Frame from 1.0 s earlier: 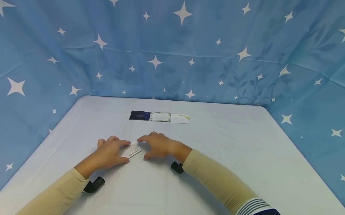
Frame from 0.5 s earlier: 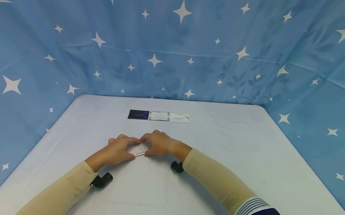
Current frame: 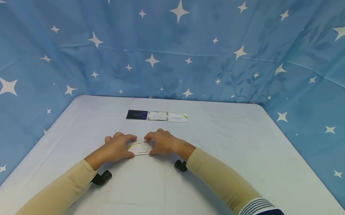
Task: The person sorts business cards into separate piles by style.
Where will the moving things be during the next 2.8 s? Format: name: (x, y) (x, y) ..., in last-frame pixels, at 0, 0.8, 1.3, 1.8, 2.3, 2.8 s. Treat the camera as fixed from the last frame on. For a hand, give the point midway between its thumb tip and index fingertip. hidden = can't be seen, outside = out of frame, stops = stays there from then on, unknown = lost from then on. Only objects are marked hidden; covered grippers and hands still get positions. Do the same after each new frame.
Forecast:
white business card with gold curve: (140, 148) (147, 143) (164, 125) (175, 117) stops
left hand: (138, 148) (143, 142) (161, 124) (173, 115) stops
right hand: (149, 147) (156, 143) (173, 123) (183, 115) (186, 115) (186, 116)

